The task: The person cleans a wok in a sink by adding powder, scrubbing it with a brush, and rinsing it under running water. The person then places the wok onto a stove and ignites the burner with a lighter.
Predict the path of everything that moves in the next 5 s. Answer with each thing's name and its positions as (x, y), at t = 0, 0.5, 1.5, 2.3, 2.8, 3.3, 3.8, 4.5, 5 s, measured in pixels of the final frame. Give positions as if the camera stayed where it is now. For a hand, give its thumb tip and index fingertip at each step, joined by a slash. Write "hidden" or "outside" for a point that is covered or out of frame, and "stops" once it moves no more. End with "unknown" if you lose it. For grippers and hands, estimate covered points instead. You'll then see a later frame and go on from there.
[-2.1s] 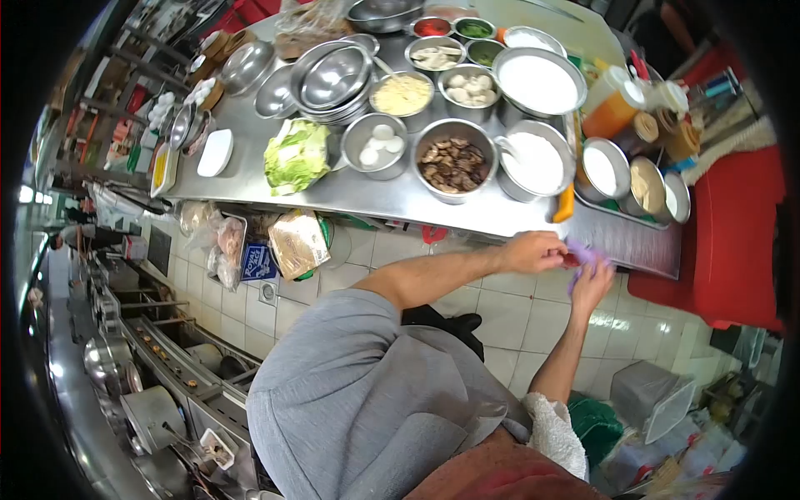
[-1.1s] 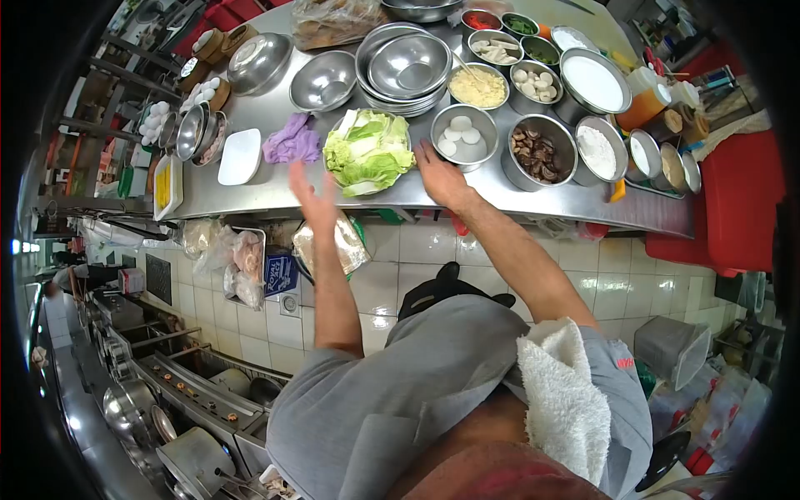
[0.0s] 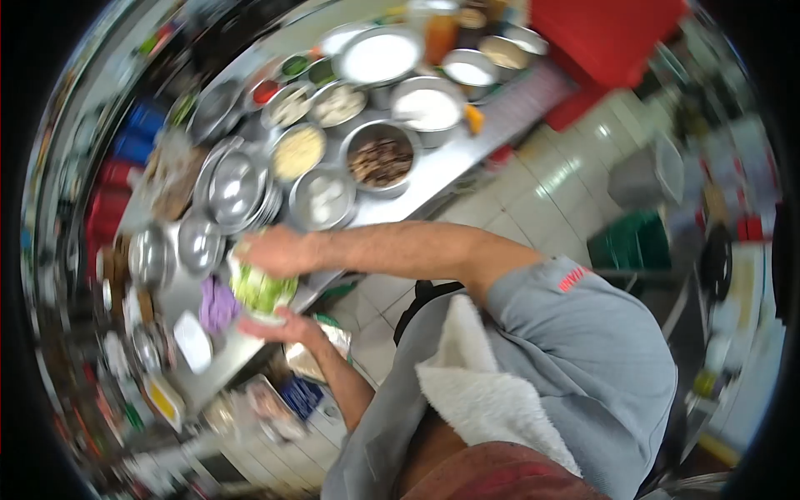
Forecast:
black wok: (716, 261) (716, 261) (716, 261) (681, 353) (649, 348) (646, 341) stops
cut-open white plastic jug: hidden (727, 315) (727, 315) (727, 315) (727, 315) (729, 318) (723, 329) (719, 336) (735, 316)
left hand: (277, 305)/(241, 321) (537, 171)/(514, 136) (718, 241)/(711, 236) (699, 321)/(697, 322) (668, 328)/(670, 329) (729, 308)/(731, 310) (722, 330)/(721, 331) (712, 337)/(710, 338) (731, 306)/(734, 308)
right hand: (265, 266)/(243, 256) (604, 189)/(600, 181) (695, 313)/(693, 313) (681, 382)/(678, 385) (676, 356)/(674, 357) (707, 351)/(705, 351) (694, 352)/(695, 348) (692, 350)/(693, 346) (702, 360)/(703, 356)

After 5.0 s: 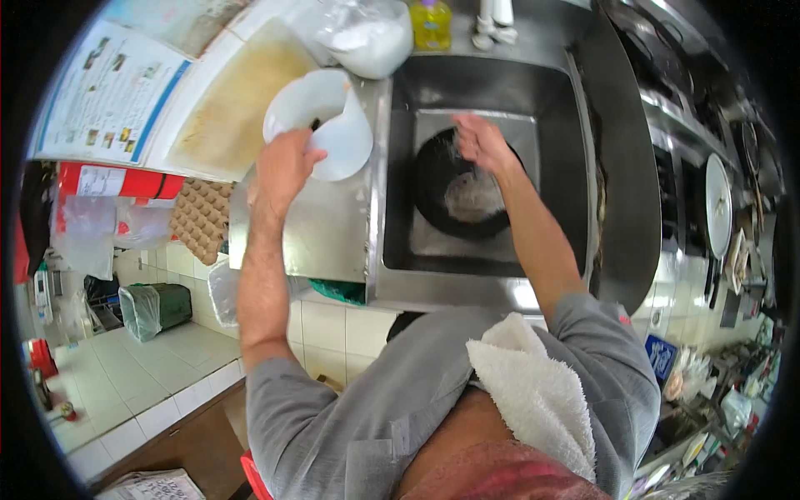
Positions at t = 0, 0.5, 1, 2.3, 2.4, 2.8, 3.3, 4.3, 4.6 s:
cut-open white plastic jug: (320, 122) (284, 131) stops
clear plastic bag of white powder: (359, 27) (365, 15) (350, 5) (492, 178) (492, 178) (498, 169) (504, 165) (372, 108) (339, 98)
left hand: (318, 156)/(312, 141) (352, 5)/outside outside (453, 147)/(452, 152) (453, 148)/(452, 152) (464, 138)/(461, 140) (465, 135)/(462, 137) (306, 65)/(287, 49) (385, 175)/(372, 148)
right hand: (464, 118)/(458, 121) (458, 179)/(452, 161) (485, 179)/(484, 169) (516, 187)/(505, 178) (515, 187)/(505, 178) (520, 184)/(510, 174) (526, 181)/(513, 170) (341, 20)/(356, 11) (339, 23)/(351, 18)

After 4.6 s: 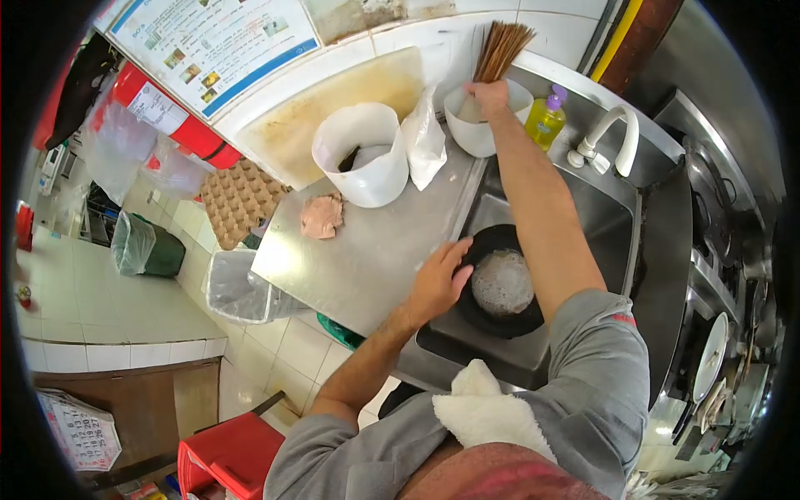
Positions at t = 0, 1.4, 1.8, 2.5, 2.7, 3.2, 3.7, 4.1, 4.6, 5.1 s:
bamboo wok brush: (492, 66) (522, 319) (493, 270) (524, 296) (507, 269) (554, 282) (524, 246) (546, 292) (536, 284) (510, 262)
left hand: (466, 269)/(467, 240) (375, 297)/(356, 286) stops
right hand: (466, 84)/(478, 84) (526, 345)/(530, 313) (484, 280)/(509, 272) (518, 318)/(531, 293) (511, 290)/(523, 268) (547, 314)/(557, 291) (496, 246)/(524, 250) (545, 314)/(550, 287) (532, 312)/(541, 289) (526, 291)/(523, 262)

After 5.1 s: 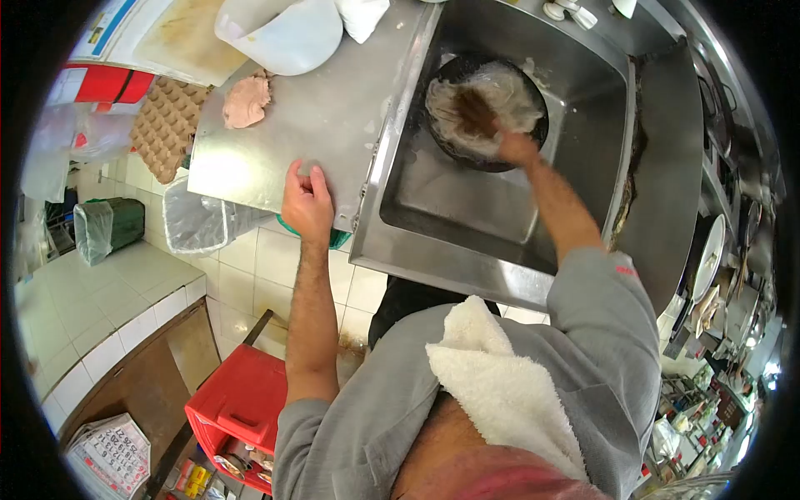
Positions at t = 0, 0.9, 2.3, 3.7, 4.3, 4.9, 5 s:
bamboo wok brush: (484, 120) (478, 119) (502, 100) (557, 136) (561, 115) (510, 112) (488, 94)
right hand: (507, 151)/(500, 120) (488, 153)/(490, 125) (516, 133)/(516, 107) (564, 167)/(569, 145) (569, 151)/(575, 129) (486, 105)/(510, 123) (468, 102)/(492, 105)

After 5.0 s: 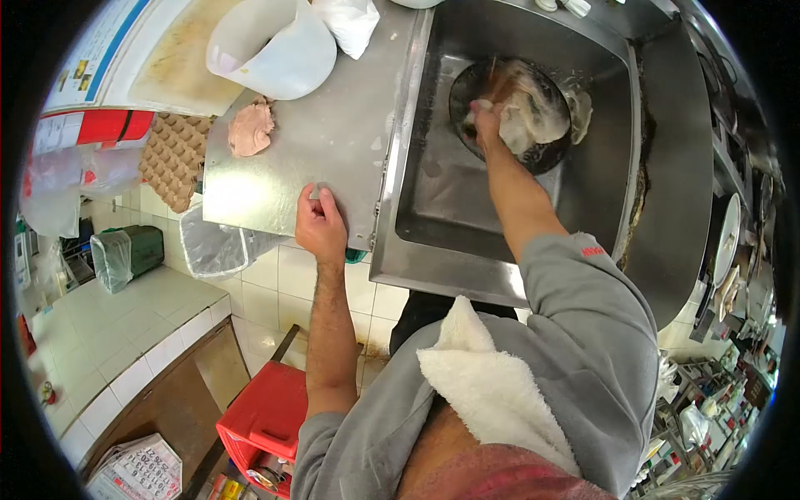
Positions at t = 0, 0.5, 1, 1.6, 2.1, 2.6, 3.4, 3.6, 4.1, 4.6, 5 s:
bamboo wok brush: (491, 95) (488, 125) (505, 125) (489, 134) (462, 113) (506, 112) (500, 95) (475, 127) (524, 95) (569, 156) (542, 158)
right hand: (473, 106)/(497, 106) (503, 149)/(509, 124) (502, 145)/(515, 123) (503, 155)/(508, 128) (450, 125)/(454, 124) (525, 133)/(520, 113) (477, 90)/(507, 105) (479, 148)/(486, 121) (538, 118)/(537, 105) (571, 179)/(574, 154) (536, 181)/(547, 162)

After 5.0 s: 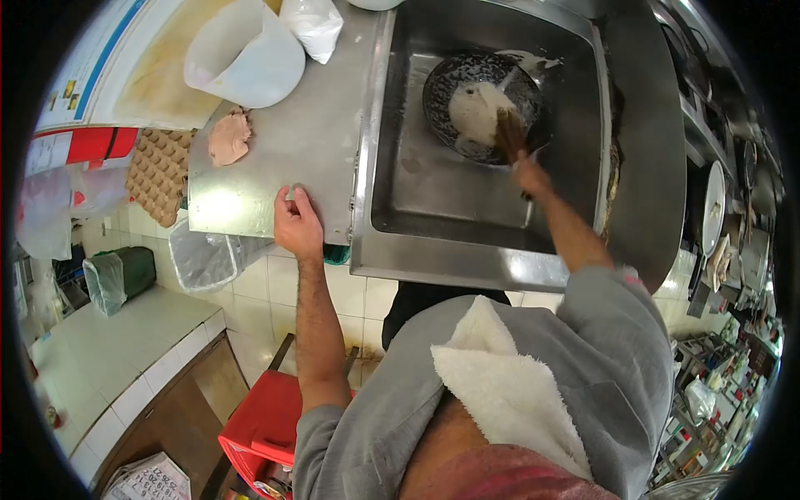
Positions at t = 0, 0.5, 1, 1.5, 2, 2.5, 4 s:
bamboo wok brush: (514, 144) (471, 138) (518, 133) (434, 121) (495, 87) (483, 105) (473, 84)
right hand: (510, 166)/(520, 147) (482, 154)/(487, 135) (520, 160)/(530, 140) (434, 136)/(444, 127) (514, 108)/(512, 97) (457, 117)/(483, 113) (448, 83)/(478, 91)

